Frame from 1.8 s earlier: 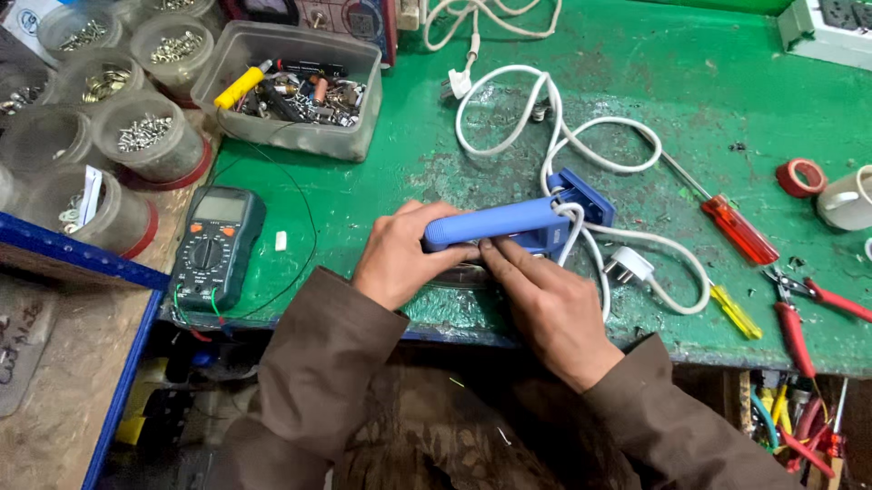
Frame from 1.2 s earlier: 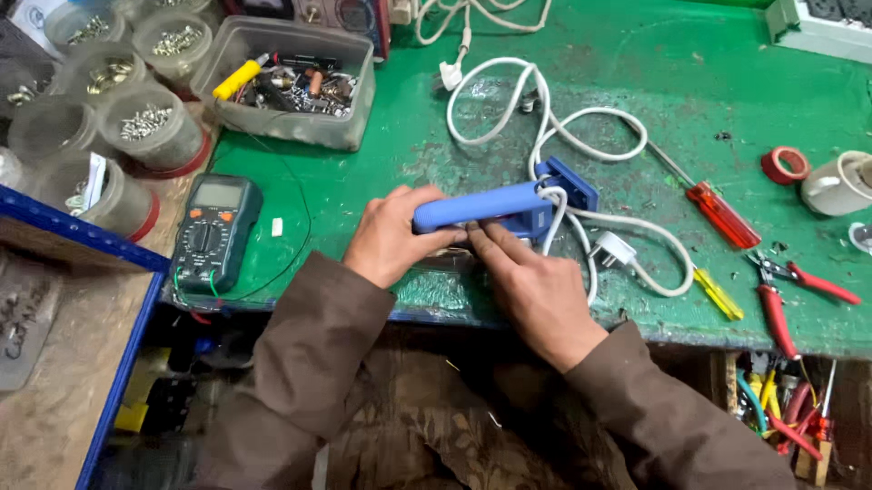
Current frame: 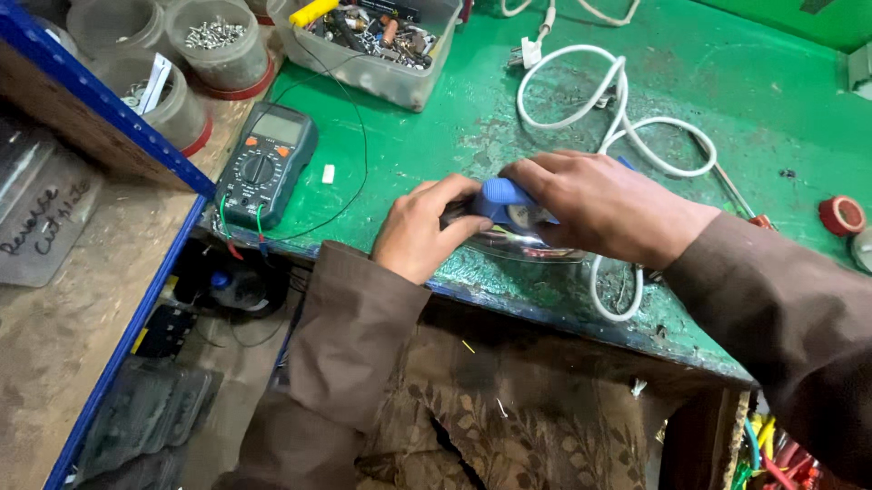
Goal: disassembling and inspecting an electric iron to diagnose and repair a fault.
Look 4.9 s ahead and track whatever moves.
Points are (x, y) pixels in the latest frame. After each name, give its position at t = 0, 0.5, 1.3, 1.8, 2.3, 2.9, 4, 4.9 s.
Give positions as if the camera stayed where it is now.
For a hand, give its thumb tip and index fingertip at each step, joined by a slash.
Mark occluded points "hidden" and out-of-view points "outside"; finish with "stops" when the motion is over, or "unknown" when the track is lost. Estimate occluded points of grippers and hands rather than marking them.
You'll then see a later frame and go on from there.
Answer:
blue electric iron: (515, 212) (536, 208) (524, 189) (524, 188) (526, 181) (495, 157) stops
left hand: (490, 225)/(483, 191) (516, 219)/(505, 180) (480, 216)/(508, 182) (502, 203)/(522, 185) (486, 199)/(516, 184) (475, 155)/(487, 109) (473, 151)/(485, 111) (472, 154)/(484, 119)
right hand: (538, 234)/(523, 194) (552, 226)/(522, 169) (535, 178)/(535, 175) (543, 176)/(532, 170) (556, 167)/(534, 174) (491, 188)/(534, 102) (497, 189)/(524, 128) (491, 192)/(526, 145)

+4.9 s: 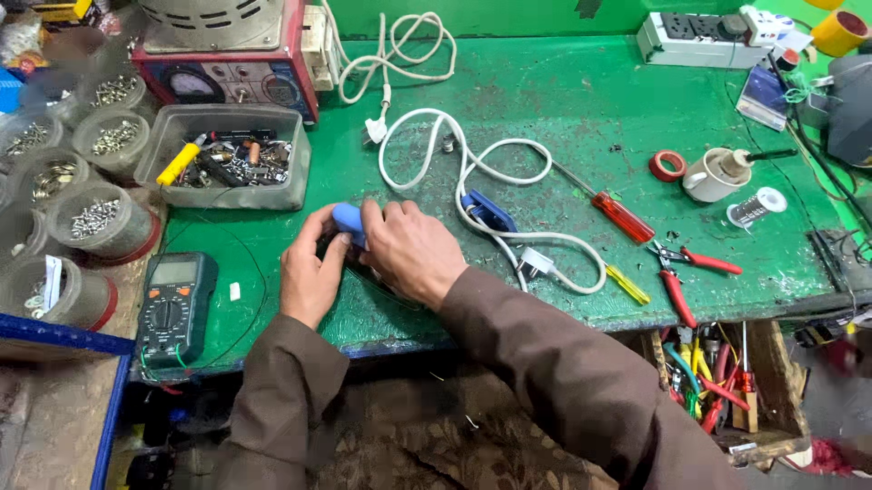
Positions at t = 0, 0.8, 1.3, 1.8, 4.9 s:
blue electric iron: (357, 234) (357, 235) (358, 235) (394, 255) (401, 248)
left hand: (343, 238)/(341, 208) (343, 240)/(340, 209) (345, 242)/(341, 210) (350, 244)/(345, 213) (307, 265)/(324, 248)
right hand: (368, 263)/(377, 220) (368, 265)/(356, 200) (365, 262)/(358, 194) (460, 222)/(449, 179) unknown

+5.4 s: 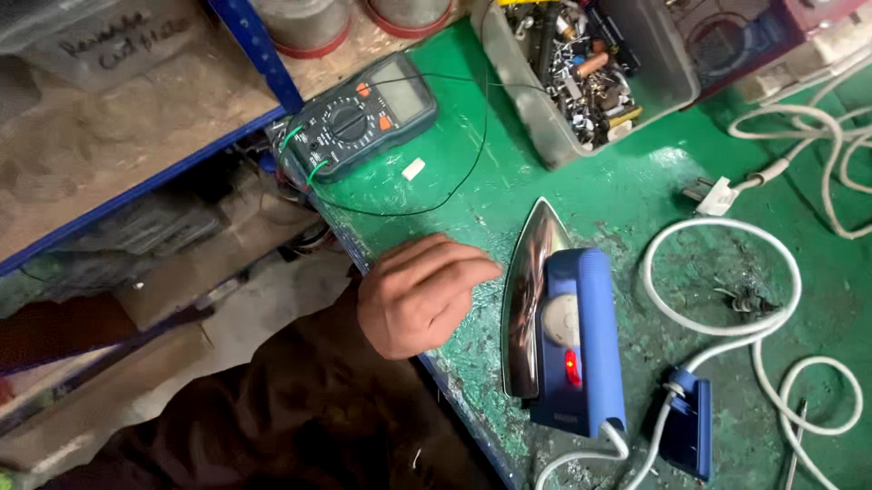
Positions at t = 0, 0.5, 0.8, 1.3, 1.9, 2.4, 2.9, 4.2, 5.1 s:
blue electric iron: (565, 329) (565, 329) (565, 329) (564, 320) (536, 321) (532, 330) (536, 378) (573, 428) outside
blue plastic rear cover: (685, 423) (685, 423) (685, 423) (685, 423) (685, 423) (685, 423) (685, 423) (685, 423) outside
left hand: (465, 265)/(498, 274) (472, 275)/(508, 279) (487, 304)/(515, 302) (567, 316)/(624, 285) (524, 342)/(575, 315) (523, 345)/(575, 316) (522, 343)/(573, 315) outside outside/(767, 484)

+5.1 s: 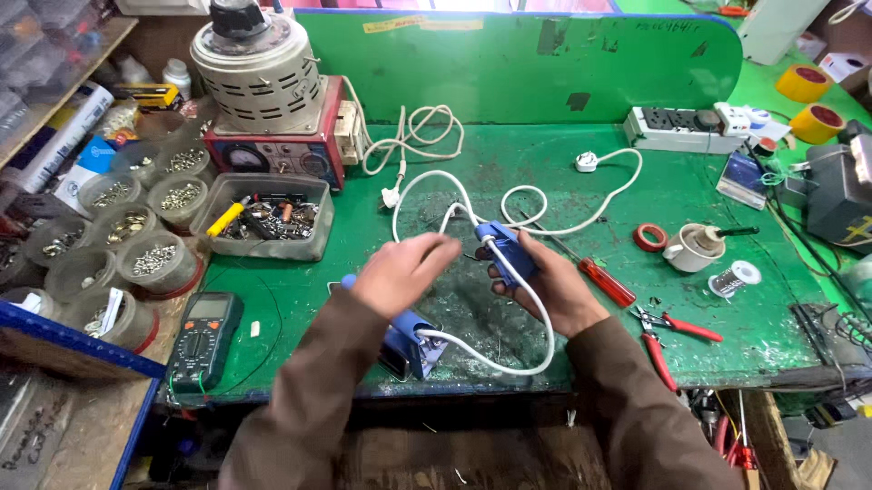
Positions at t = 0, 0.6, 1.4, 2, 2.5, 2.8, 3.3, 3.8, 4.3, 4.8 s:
blue electric iron: (405, 333) (405, 333) (405, 333) (405, 333) (396, 324) (379, 316) (364, 309) stops
blue plastic rear cover: (505, 255) (481, 301) (464, 280) (442, 322) (441, 326) (440, 325) (430, 339) (439, 351) (428, 344) (425, 344)
white power cord with plug: (461, 199) (413, 174) (446, 186) (417, 192) (433, 211) stops
left hand: (456, 245)/(449, 251) (384, 122)/(400, 127) (434, 187)/(457, 208) (387, 167)/(415, 175) (423, 332)/(432, 302) (423, 326)/(431, 303) (408, 328)/(426, 298) (414, 345)/(421, 325) (413, 341)/(416, 328) (409, 343)/(411, 308)
right hand: (518, 234)/(488, 229) (497, 314)/(475, 268) (469, 293)/(457, 251) (430, 356)/(461, 288) (424, 358)/(456, 291) (424, 359)/(455, 291) (423, 367)/(453, 303) (424, 382)/(455, 323) (413, 374)/(446, 320) (412, 371)/(441, 324)

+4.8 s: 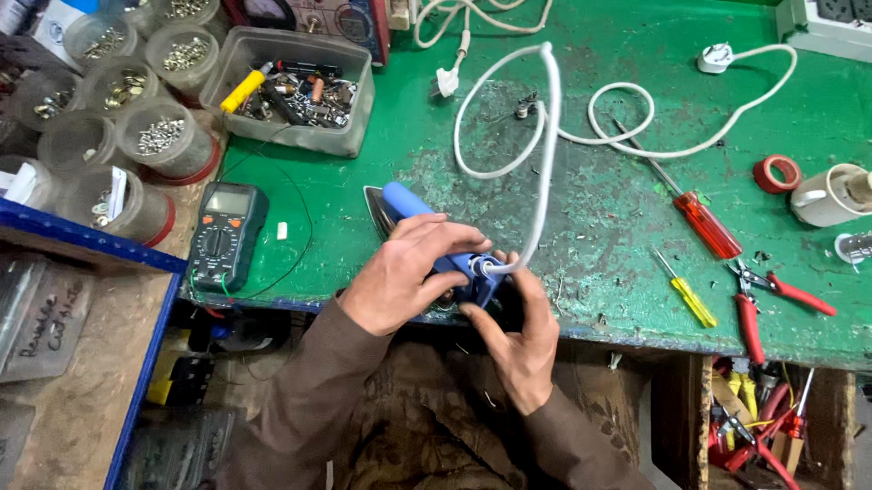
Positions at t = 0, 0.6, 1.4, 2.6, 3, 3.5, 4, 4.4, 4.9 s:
blue electric iron: (422, 231) (427, 235) (426, 240) (579, 471) outside (522, 467) (513, 462) (508, 460) (521, 439)
blue plastic rear cover: (486, 280) (486, 282) (482, 281) (605, 463) outside (532, 470) (523, 466) (519, 463) (529, 439)
white power cord with plug: (553, 122) (551, 122) (503, 113) (372, 235) (406, 201) (386, 197) (364, 207) (359, 178) (372, 137)
left hand: (469, 279)/(479, 239) (523, 248)/(531, 251) (493, 229)/(512, 239) (580, 479)/(565, 391) outside/(563, 453) (511, 479)/(514, 436) (506, 476)/(515, 432) (498, 470)/(508, 424) (511, 447)/(523, 410)
right hand: (467, 310)/(511, 262) (468, 307)/(514, 262) (466, 303)/(502, 256) outside/(648, 424) outside outside/(551, 461) outside/(543, 458) outside/(531, 457) (534, 486)/(548, 434)

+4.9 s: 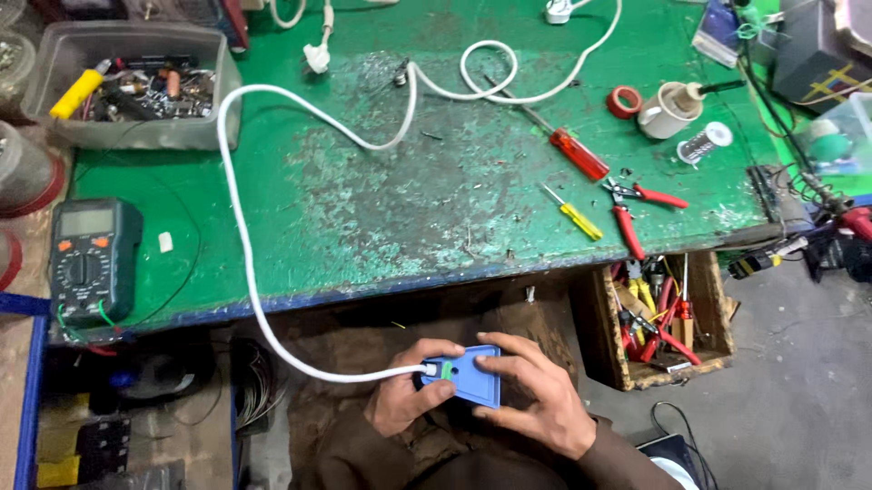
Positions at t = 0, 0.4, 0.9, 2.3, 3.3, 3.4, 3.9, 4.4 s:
blue electric iron: (458, 377) (469, 345) (456, 351) (443, 352) (450, 329) stops
blue plastic rear cover: (466, 376) (475, 341) (462, 347) (451, 348) (455, 324) stops
red-handled screwdriver: (561, 140) (561, 140) (561, 140) (561, 140) (565, 136) (580, 128) (607, 344) (628, 306)
left hand: (452, 388)/(458, 354) (460, 357)/(461, 325) (455, 364)/(451, 328) (443, 363)/(444, 332) (440, 335)/(441, 311) stops
right hand: (479, 416)/(481, 365) (534, 346)/(521, 296) (512, 267)/(511, 255) (463, 364)/(465, 321) (583, 163)/(610, 160) (603, 154)/(625, 151) (619, 353)/(623, 325) (555, 334)/(545, 321)

